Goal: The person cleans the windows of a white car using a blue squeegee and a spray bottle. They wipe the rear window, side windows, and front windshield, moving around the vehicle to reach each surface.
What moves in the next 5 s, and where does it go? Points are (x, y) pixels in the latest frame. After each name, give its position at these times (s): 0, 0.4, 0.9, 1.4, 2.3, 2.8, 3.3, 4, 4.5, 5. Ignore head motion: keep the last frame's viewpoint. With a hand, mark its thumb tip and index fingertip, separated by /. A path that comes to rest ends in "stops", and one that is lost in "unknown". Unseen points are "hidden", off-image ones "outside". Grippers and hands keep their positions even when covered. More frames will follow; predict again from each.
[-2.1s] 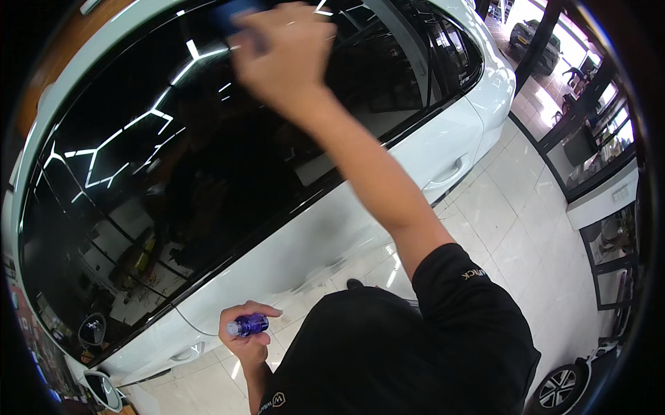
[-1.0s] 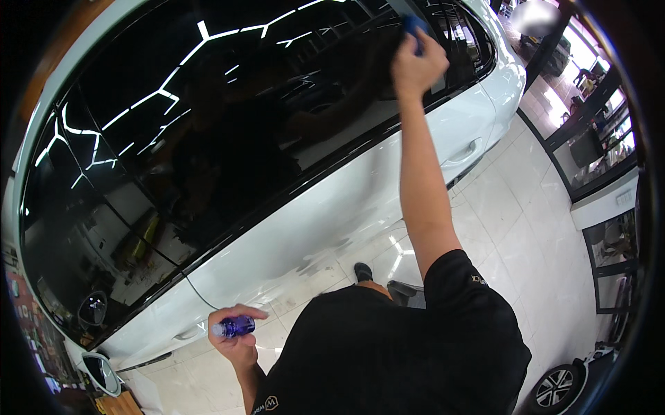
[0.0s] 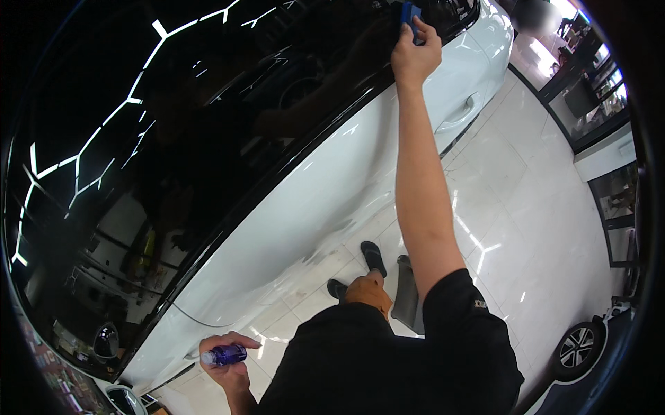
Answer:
blue applicator sponge: (412, 22) (190, 94) (286, 74) (256, 76) (62, 82) (31, 133) (206, 220) (345, 18) (416, 25) (502, 100)
small purple bottle: (226, 356) (257, 349) (253, 344) (280, 319) (275, 309) (240, 351) (223, 371) (304, 299) (463, 179) (478, 92)
left hand: (243, 372)/(221, 336) (275, 365)/(256, 333) (273, 358)/(248, 327) (300, 338)/(278, 298) (303, 326)/(271, 287) (262, 362)/(236, 336) (238, 386)/(220, 355) (335, 317)/(295, 272) (490, 199)/(449, 167) (484, 105)/(478, 86)
right hand: (405, 27)/(414, 22) (208, 128)/(194, 100) (299, 103)/(295, 78) (271, 105)/(264, 84) (79, 108)/(71, 89) unknown

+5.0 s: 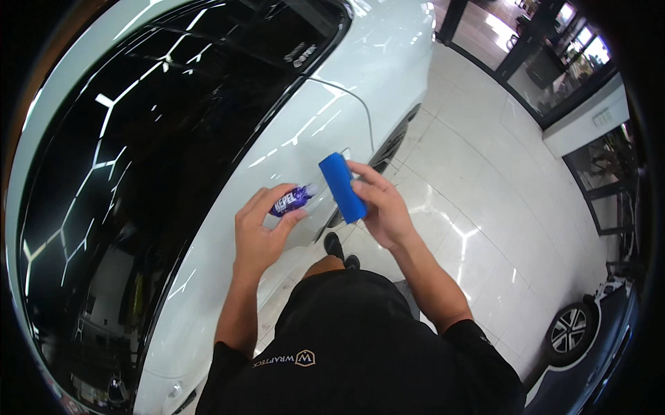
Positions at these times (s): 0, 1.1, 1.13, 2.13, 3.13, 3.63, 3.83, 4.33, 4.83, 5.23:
blue applicator sponge: (342, 188) (385, 116) (382, 114) (227, 9) (283, 25) (369, 5) (451, 50) (475, 43) outside outside
small purple bottle: (292, 200) (369, 115) (364, 114) (287, 154) (300, 160) (420, 90) (440, 68) (466, 28) outside outside
left hand: (303, 214)/(293, 190) (378, 130)/(367, 106) (375, 127)/(362, 105) (306, 159)/(280, 145) (325, 166)/(293, 148) (435, 97)/(411, 82) (451, 74)/(435, 63) (467, 33)/(465, 23) outside outside
right hand: (354, 185)/(343, 165) (397, 103)/(372, 104) (395, 101)/(368, 103) (243, 24)/(235, 10) (297, 32)/(288, 24) (379, 21)/(379, 4) (456, 45)/(442, 40) (483, 40)/(468, 39) outside outside

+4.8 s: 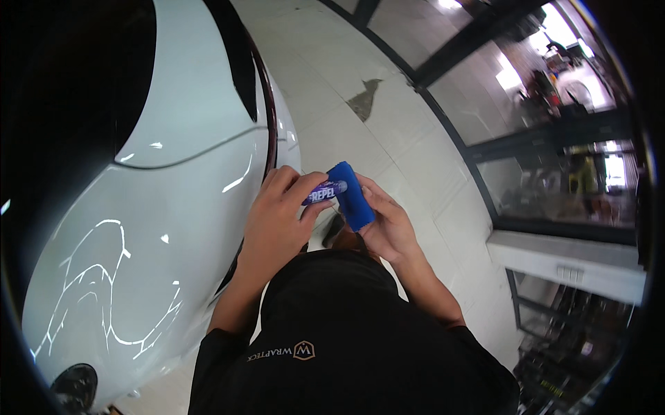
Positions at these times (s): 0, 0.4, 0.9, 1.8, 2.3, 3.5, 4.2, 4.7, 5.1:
blue applicator sponge: (350, 196) (377, 42) outside outside outside (74, 34) hidden hidden hidden
small purple bottle: (323, 193) (361, 24) outside outside outside (70, 41) hidden hidden hidden
left hand: (327, 208)/(324, 182) (371, 31)/(359, 17) outside outside outside (72, 36)/(70, 43) unknown
right hand: (369, 190)/(349, 174) (393, 33)/(368, 33) outside outside outside unknown

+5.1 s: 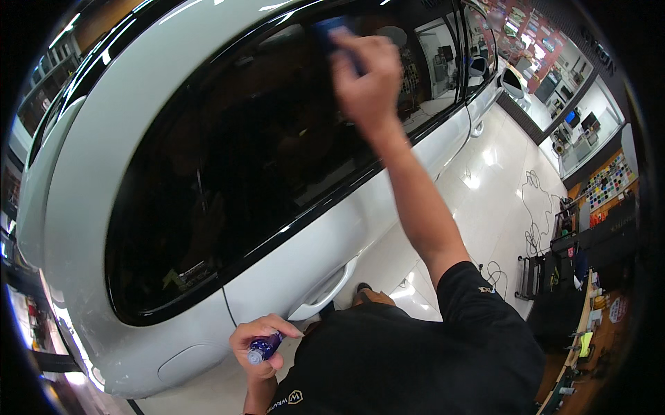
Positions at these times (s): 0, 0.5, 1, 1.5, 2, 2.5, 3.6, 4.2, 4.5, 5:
blue applicator sponge: (339, 39) (305, 67) (450, 20) (375, 20) (454, 53) (294, 85) (413, 49) (455, 76) (452, 97) (301, 181)
small purple bottle: (265, 348) (336, 283) (416, 217) (436, 216) (395, 273) (396, 306) (423, 268) (419, 247) (419, 262) (395, 294)
left hand: (282, 367)/(268, 325) (359, 297)/(327, 266) (435, 223)/(401, 208) (455, 227)/(424, 204) (419, 282)/(379, 260) (421, 320)/(390, 287) (443, 279)/(411, 254) (440, 260)/(405, 235) (440, 273)/(406, 249) (415, 307)/(381, 279)
right hand: (340, 59)/(334, 41) (324, 76)/(316, 59) (450, 23)/(453, 16) (384, 44)/(385, 35) (447, 57)/(450, 54) (298, 102)/(296, 88) (411, 59)/(414, 51) (450, 79)/(456, 74) (445, 100)/(452, 95) (311, 195)/(307, 179)

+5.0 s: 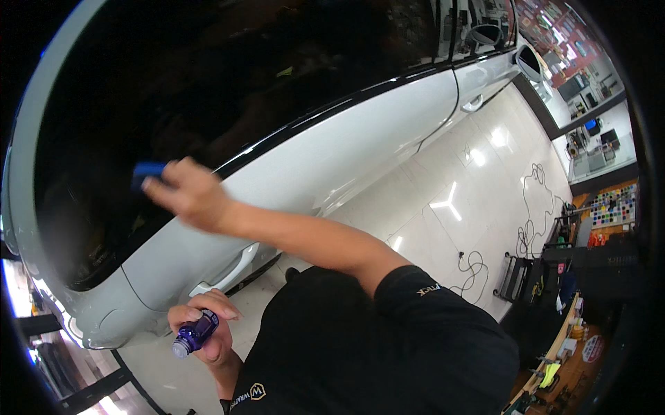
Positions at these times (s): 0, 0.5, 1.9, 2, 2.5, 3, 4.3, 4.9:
blue applicator sponge: (153, 176) (424, 42) (157, 167) (189, 173) (58, 205) (65, 231) (95, 237) (52, 179)
small purple bottle: (195, 333) (221, 306) (177, 370) (177, 374) (178, 391) (180, 389) (183, 397) (188, 361)
left hand: (214, 356)/(191, 309) (244, 332)/(218, 282) (194, 387)/(174, 356) (194, 390)/(172, 359) (193, 403)/(171, 379) (190, 396)/(172, 379) (194, 407)/(178, 384) (199, 377)/(185, 345)
right hand: (170, 188)/(155, 175) (410, 45)/(422, 39) (185, 164)/(157, 180) (213, 166)/(185, 184) (73, 196)/(59, 217) (74, 216)/(65, 234) (104, 227)/(92, 242) (79, 168)/(59, 190)

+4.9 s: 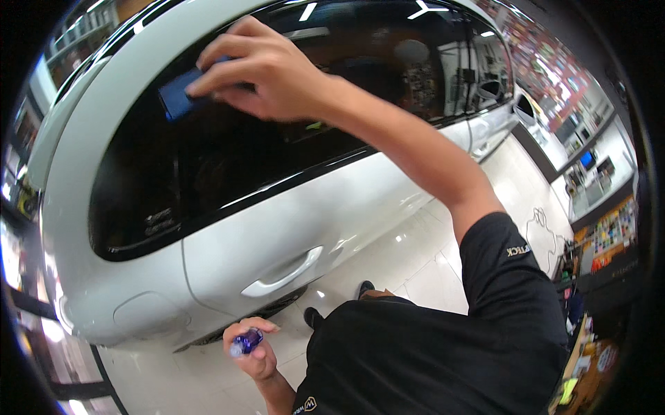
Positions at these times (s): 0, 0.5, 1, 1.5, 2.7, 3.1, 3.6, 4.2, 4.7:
blue applicator sponge: (185, 93) (465, 212) (507, 195) (505, 161) (507, 75) (483, 34) (491, 51) (504, 62) (503, 66)
small purple bottle: (246, 342) (440, 200) (510, 191) (506, 144) (496, 107) (504, 108) (503, 102) (500, 105) (511, 109)
left hand: (261, 359)/(243, 326) (445, 210)/(439, 192) (503, 191)/(513, 183) (503, 151)/(509, 145) (502, 111)/(493, 106) (512, 111)/(497, 107) (511, 106)/(494, 100) (506, 109)/(490, 101) (519, 113)/(502, 105)
right hand: (217, 101)/(192, 105) (477, 211)/(462, 196) (516, 197)/(504, 188) (515, 161)/(502, 156) (512, 78)/(506, 74) (481, 42)/(482, 38) (491, 52)/(490, 50) (502, 65)/(505, 61) (503, 67)/(504, 67)

